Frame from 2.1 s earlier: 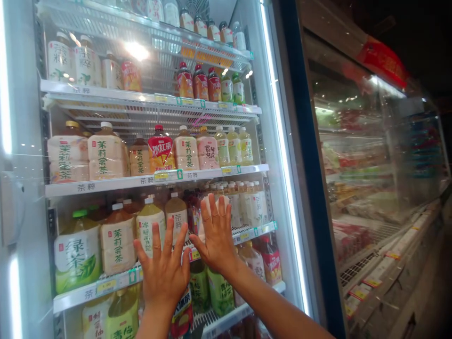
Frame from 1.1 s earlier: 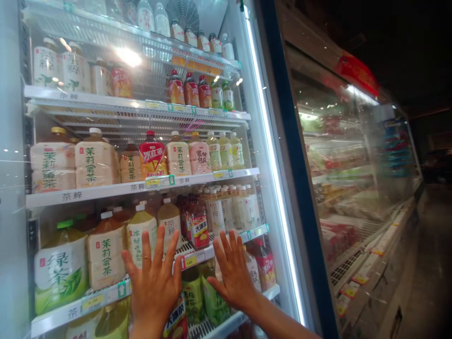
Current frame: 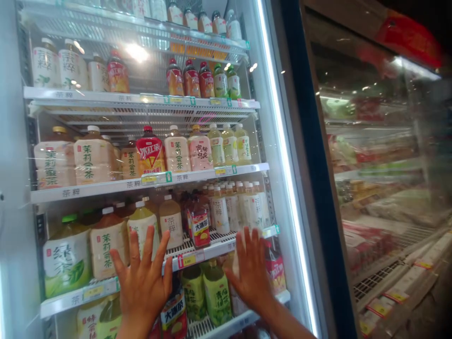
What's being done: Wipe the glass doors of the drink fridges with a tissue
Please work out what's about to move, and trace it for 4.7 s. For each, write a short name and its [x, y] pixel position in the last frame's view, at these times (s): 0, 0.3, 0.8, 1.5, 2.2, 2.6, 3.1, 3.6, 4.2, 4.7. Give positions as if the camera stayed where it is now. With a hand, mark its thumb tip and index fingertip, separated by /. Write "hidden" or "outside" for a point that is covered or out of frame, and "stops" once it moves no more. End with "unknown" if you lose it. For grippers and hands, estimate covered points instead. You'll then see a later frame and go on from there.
white tissue: [246, 256] [214, 211] [193, 226] [202, 216] [230, 275] [222, 274] [214, 299] [216, 276] [177, 232] [153, 247]
right hand: [222, 261]/[236, 228] [191, 244]/[206, 211] [168, 258]/[180, 219] [180, 251]/[192, 215] [206, 296]/[216, 253] [199, 294]/[214, 253] [186, 308]/[200, 265] [188, 301]/[202, 259] [148, 265]/[160, 230] [126, 271]/[127, 230]

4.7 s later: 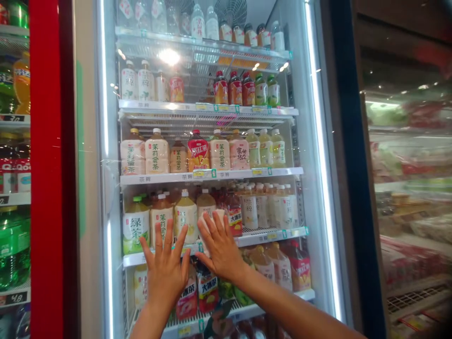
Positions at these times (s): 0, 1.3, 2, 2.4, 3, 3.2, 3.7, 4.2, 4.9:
white tissue: [215, 225] [282, 151] [304, 173] [316, 182] [272, 173] [250, 151] [222, 149] [214, 182] [249, 189]
left hand: [189, 248]/[187, 226] [255, 188]/[266, 166] [279, 179]/[287, 159] [281, 182]/[297, 162] [248, 182]/[255, 161] [226, 183]/[235, 159] [185, 188]/[190, 162] [191, 202]/[197, 177] [214, 226]/[223, 200]
right hand: [192, 240]/[197, 209] [256, 172]/[270, 146] [278, 188]/[298, 157] [289, 194]/[308, 165] [249, 193]/[263, 157] [227, 184]/[236, 149] [203, 186]/[206, 152] [209, 209]/[199, 172] [229, 219]/[241, 182]

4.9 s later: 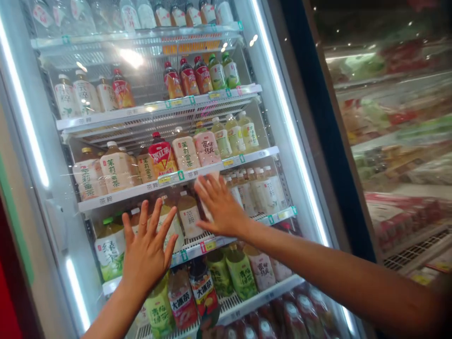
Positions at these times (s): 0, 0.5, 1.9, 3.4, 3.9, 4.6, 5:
white tissue: [210, 190] [221, 227] [247, 185] [214, 190] [262, 214] [271, 197] [251, 204]
left hand: [180, 239]/[178, 211] [195, 246]/[194, 222] [214, 249]/[212, 224] [173, 252]/[170, 227] [212, 234]/[215, 208] [231, 222]/[233, 198] [220, 224]/[224, 200]
right hand: [197, 226]/[199, 186] [202, 249]/[201, 213] [229, 227]/[236, 191] [206, 236]/[201, 202] [257, 237]/[247, 206] [256, 224]/[260, 188] [238, 229]/[240, 191]

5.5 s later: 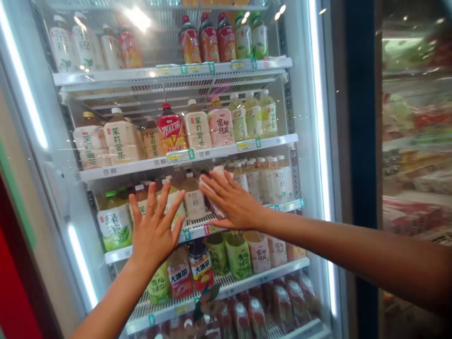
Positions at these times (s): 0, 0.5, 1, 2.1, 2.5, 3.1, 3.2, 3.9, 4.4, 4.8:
white tissue: [215, 183] [187, 164] [180, 186] [241, 171] [216, 188] [202, 152] [193, 181] outside [227, 294] [217, 222]
left hand: [184, 216]/[185, 191] [153, 224]/[147, 199] [158, 218]/[153, 191] [210, 199]/[217, 172] [187, 202]/[191, 174] [166, 207]/[166, 180] [165, 216]/[163, 189] outside [200, 307]/[217, 276] [192, 244]/[188, 219]
right hand: [205, 223]/[200, 184] [175, 216]/[170, 175] [177, 225]/[164, 184] [223, 202]/[229, 161] [194, 214]/[199, 173] [177, 187]/[185, 150] [176, 204]/[178, 168] [270, 192]/[268, 209] outside/[205, 313] [209, 241]/[200, 213]

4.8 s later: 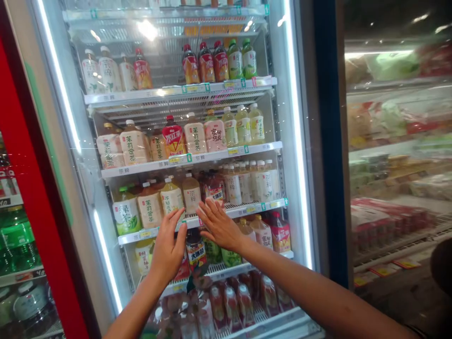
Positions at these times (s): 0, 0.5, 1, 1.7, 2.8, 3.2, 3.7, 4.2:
white tissue: [208, 212] [183, 179] [192, 177] [247, 176] [213, 184] [186, 175] [165, 160] [157, 183]
left hand: [185, 222]/[184, 208] [161, 209]/[159, 189] unknown
right hand: [201, 227]/[194, 205] [179, 213]/[166, 184] [187, 210]/[177, 177] [236, 202]/[237, 170] [210, 210]/[201, 177] [183, 206]/[170, 173] [159, 206]/[150, 170] [159, 212]/[140, 181]

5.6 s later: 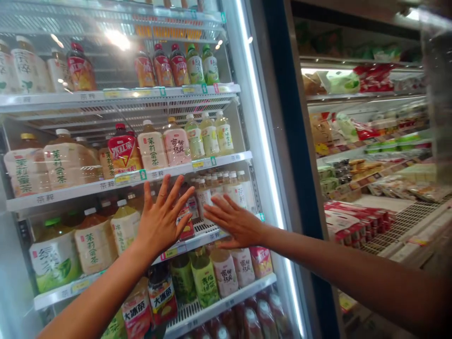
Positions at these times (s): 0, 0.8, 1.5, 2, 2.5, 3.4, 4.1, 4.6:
white tissue: [220, 208] [182, 189] [120, 211] [154, 229] [198, 217] [166, 266] [182, 256] [208, 270]
left hand: [191, 214]/[194, 186] [146, 229]/[144, 202] [85, 263]/[69, 236] [113, 260]/[99, 234] [167, 256]/[161, 231] [126, 299]/[112, 278] [137, 304]/[117, 283] [166, 280]/[155, 260]
right hand: [215, 234]/[206, 198] [169, 232]/[160, 194] [104, 265]/[95, 221] [140, 264]/[134, 224] [178, 249]/[179, 215] [145, 288]/[147, 256] [165, 282]/[168, 253] [198, 285]/[196, 256]

